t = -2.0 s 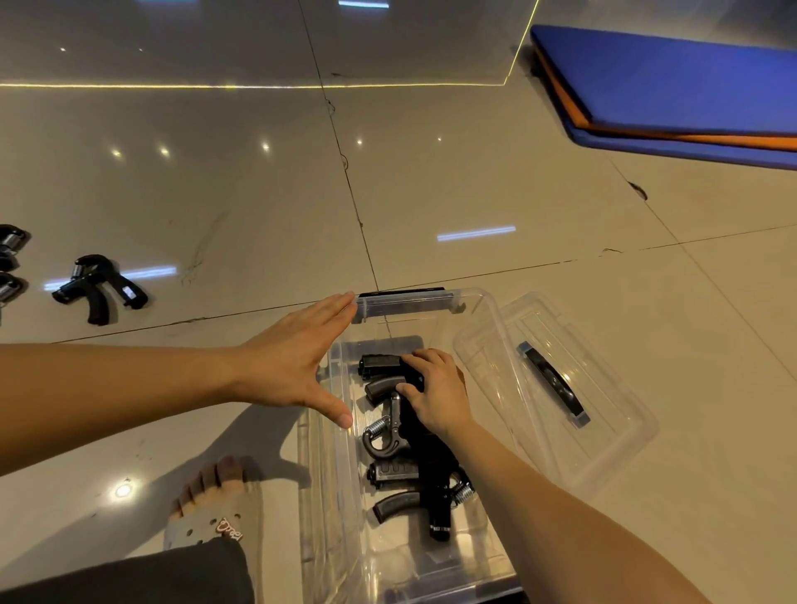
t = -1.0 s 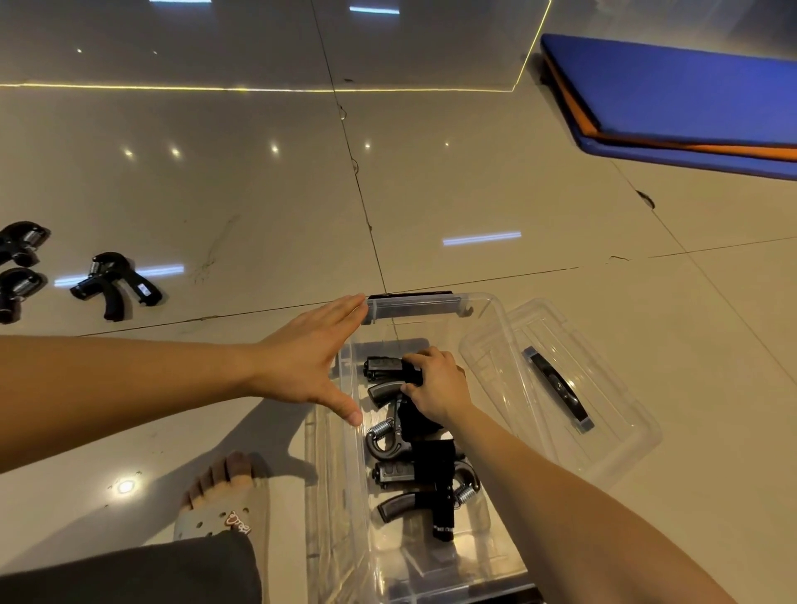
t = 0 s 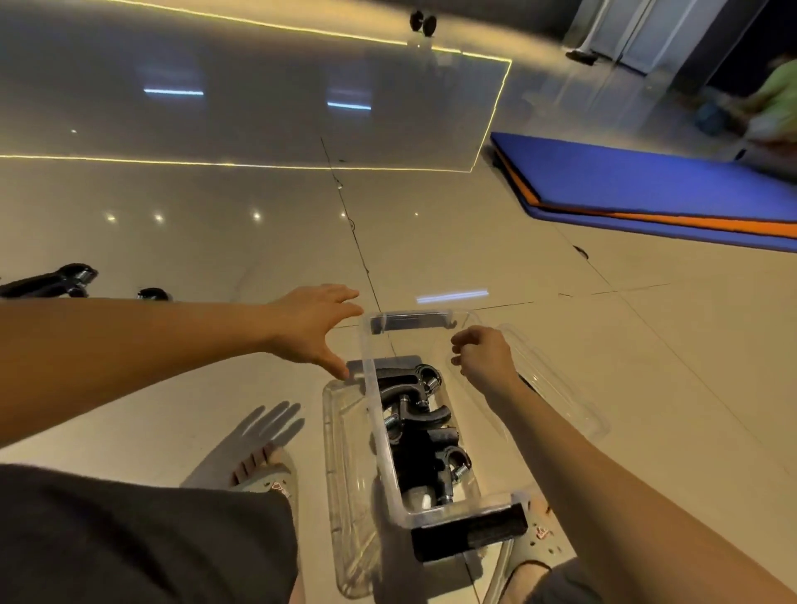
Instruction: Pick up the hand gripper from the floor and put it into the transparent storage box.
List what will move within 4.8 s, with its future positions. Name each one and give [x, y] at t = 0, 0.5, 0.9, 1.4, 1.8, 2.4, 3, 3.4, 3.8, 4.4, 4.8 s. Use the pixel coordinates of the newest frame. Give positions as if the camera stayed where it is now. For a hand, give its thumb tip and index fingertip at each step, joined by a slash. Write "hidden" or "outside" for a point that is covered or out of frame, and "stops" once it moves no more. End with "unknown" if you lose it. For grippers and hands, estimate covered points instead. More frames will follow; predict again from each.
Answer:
black hand gripper: [154, 296] [154, 296] [154, 296] [154, 296] [148, 308] [159, 325] [132, 260] [154, 228] [379, 246] [450, 345] [430, 349]
black hand gripper: [60, 291] [60, 291] [60, 291] [60, 291] [67, 329] [61, 344] outside outside [184, 236] [330, 321] [342, 337]
left hand: [354, 372]/[367, 302] outside outside outside [38, 336]/[26, 296] [41, 343]/[27, 328] outside outside [105, 325]/[47, 204] [344, 353]/[322, 306] [358, 358]/[340, 319]
right hand: [470, 356]/[451, 343] [215, 286]/[187, 287] outside [98, 310]/[122, 297] [128, 327]/[157, 298] [155, 337]/[170, 318] [125, 285]/[134, 250] [144, 273]/[152, 218] [376, 299]/[386, 231] [456, 369]/[461, 327] [441, 370]/[437, 332]

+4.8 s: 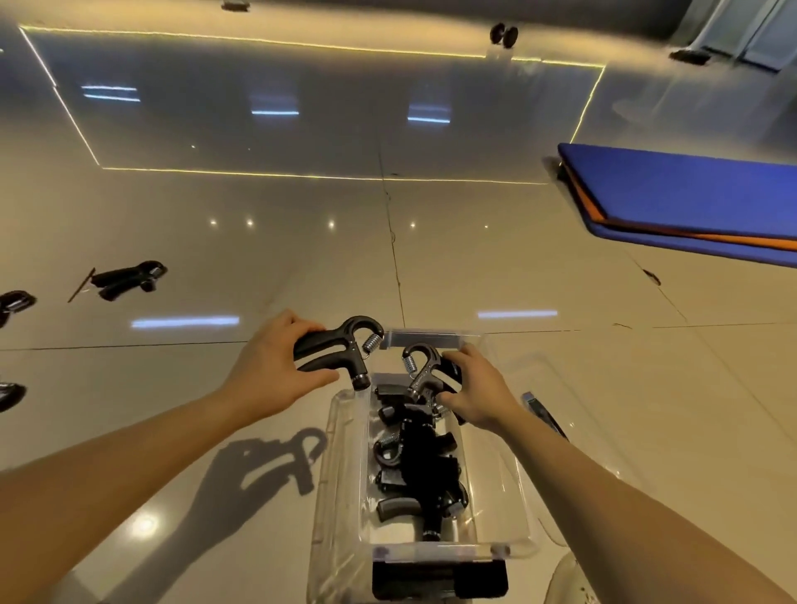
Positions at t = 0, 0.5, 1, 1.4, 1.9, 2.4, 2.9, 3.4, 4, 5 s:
black hand gripper: [431, 371] [414, 385] [413, 379] [440, 350] [490, 343] [494, 331] [495, 331] [490, 340] [479, 325] [417, 351]
black hand gripper: [342, 349] [357, 348] [366, 347] [367, 374] [421, 407] [432, 400] [427, 403] [426, 401] [418, 398] [418, 398]
left hand: [339, 373]/[328, 332] [359, 370]/[342, 332] [366, 368]/[351, 333] [366, 396]/[354, 362] [419, 419]/[413, 382] [431, 411]/[421, 387] [426, 410]/[418, 377] [418, 407]/[408, 383] [429, 295]/[428, 298] [382, 314]/[377, 329]
right hand: [436, 396]/[441, 354] [418, 408]/[429, 367] [416, 406]/[428, 376] [433, 375]/[453, 346] [479, 355]/[497, 339] [484, 341]/[498, 330] [485, 343]/[495, 327] [480, 349]/[493, 332] [471, 342]/[485, 314] [428, 359]/[422, 350]

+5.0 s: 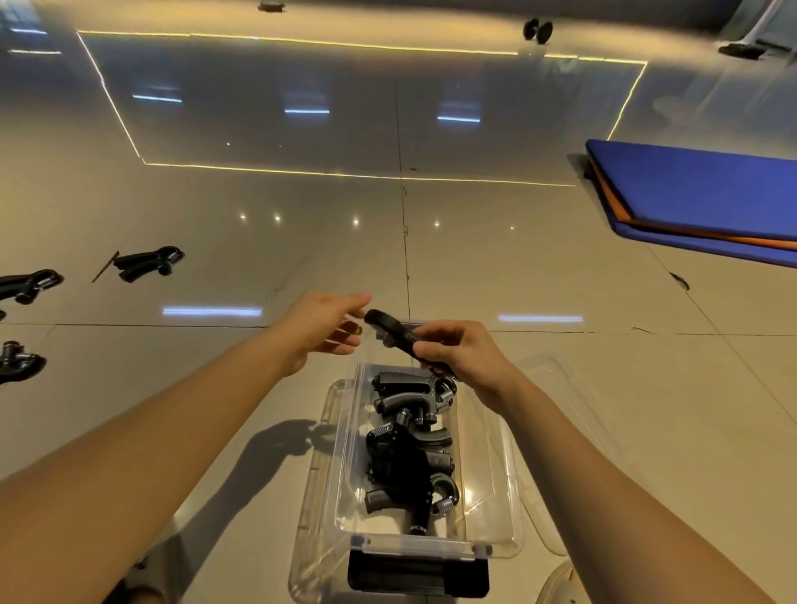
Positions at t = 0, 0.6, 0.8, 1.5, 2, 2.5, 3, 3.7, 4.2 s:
black hand gripper: [405, 339] [396, 366] [396, 389] [394, 433] [392, 432] [389, 429] [388, 428] [382, 454] [382, 454]
left hand: [370, 300]/[367, 315] [360, 357]/[367, 355] [371, 371]/[376, 372] [357, 410]/[361, 343] [356, 410]/[362, 342] [356, 412]/[361, 343] [356, 411]/[361, 342] [185, 364]/[201, 309] outside
right hand: [416, 348]/[411, 338] [399, 390]/[407, 328] [401, 416]/[406, 345] [401, 465]/[401, 400] [401, 457]/[403, 419] [417, 408]/[437, 391] [422, 415]/[420, 407] [304, 273]/[299, 265] outside

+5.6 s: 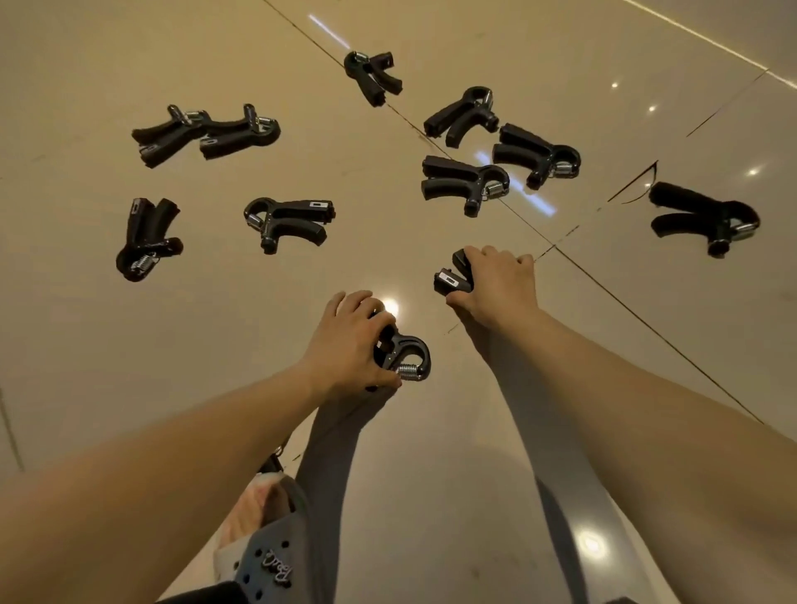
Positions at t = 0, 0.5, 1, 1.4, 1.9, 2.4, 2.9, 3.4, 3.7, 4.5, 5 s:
black hand gripper: [394, 351] [405, 362] [511, 479] hidden hidden hidden hidden hidden hidden outside outside
black hand gripper: [463, 279] [507, 326] outside hidden hidden hidden hidden hidden hidden hidden hidden
left hand: [406, 381]/[396, 328] [424, 379]/[415, 334] [552, 527]/[536, 356] unknown
right hand: [446, 294]/[467, 260] [469, 311]/[507, 291] outside unknown

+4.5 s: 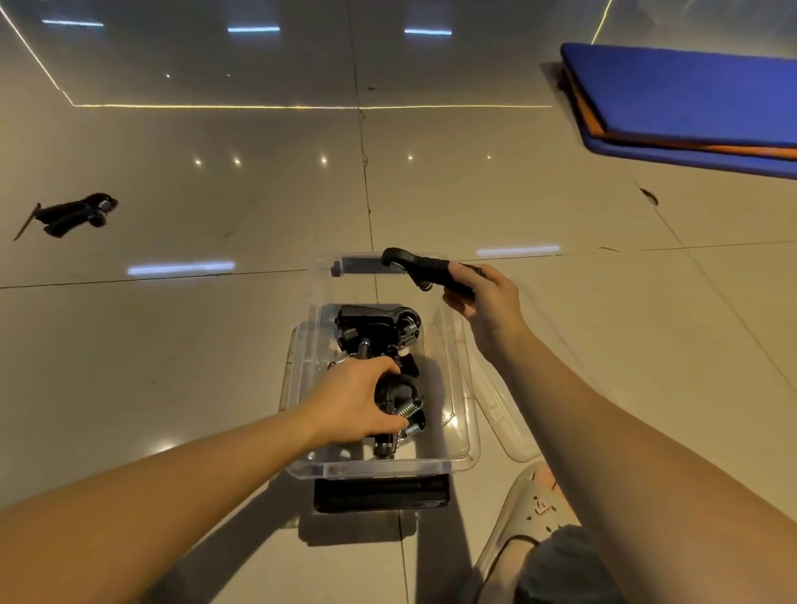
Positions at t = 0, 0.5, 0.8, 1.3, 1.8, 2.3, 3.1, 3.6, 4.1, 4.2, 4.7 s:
black hand gripper: [391, 403] [397, 416] [397, 419] [392, 416] [392, 415] [380, 419] stops
black hand gripper: [427, 269] [424, 270] [423, 269] [426, 270] [425, 269] [424, 273] [384, 288] [369, 294] [358, 303] [359, 307] [363, 362]
left hand: [410, 421]/[404, 379] [416, 431]/[413, 392] [414, 436]/[409, 395] [389, 435]/[384, 383] [393, 428]/[379, 388] [406, 384]/[387, 343] [352, 270]/[344, 275] [333, 285]/[331, 266] [331, 301]/[329, 284] [328, 304]/[328, 291] [315, 322]/[306, 280]
right hand: [448, 270]/[451, 273] [447, 272]/[449, 275] [447, 270]/[451, 274] [446, 272]/[449, 273] [446, 272]/[448, 273] [442, 274]/[446, 274] [407, 301]/[412, 287] [388, 334]/[399, 282] [359, 330]/[375, 294] [359, 334]/[372, 296] [371, 384]/[372, 341]

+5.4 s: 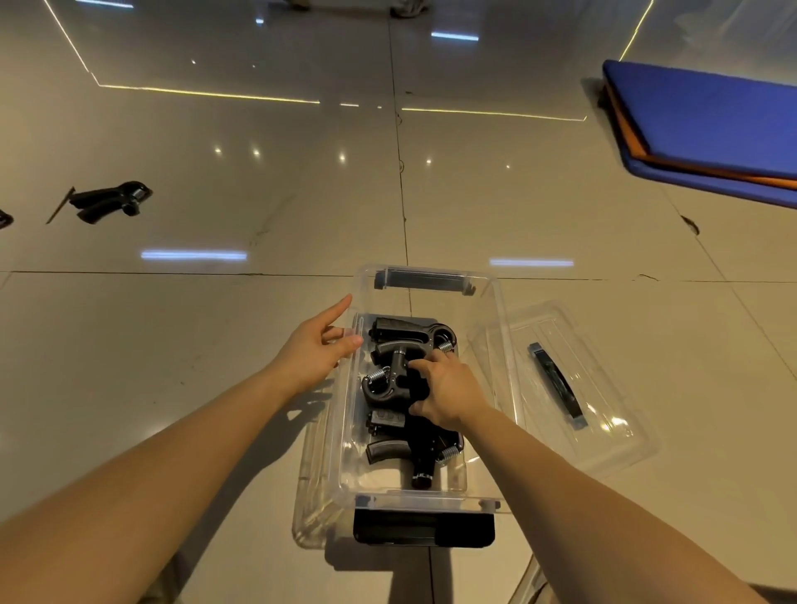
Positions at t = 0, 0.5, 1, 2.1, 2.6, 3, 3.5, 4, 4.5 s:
black hand gripper: [401, 381] [370, 412] hidden hidden hidden hidden hidden hidden hidden
black hand gripper: [112, 201] [112, 201] [112, 201] [86, 187] [98, 204] [91, 223] [20, 152] outside outside
left hand: [360, 336]/[352, 290] [215, 301]/[203, 249] outside outside outside outside outside outside outside
right hand: [408, 405]/[411, 355] [302, 261]/[309, 227] outside [62, 219]/[65, 185] [77, 227]/[93, 198] [55, 245]/[84, 219] outside/[15, 126] outside outside

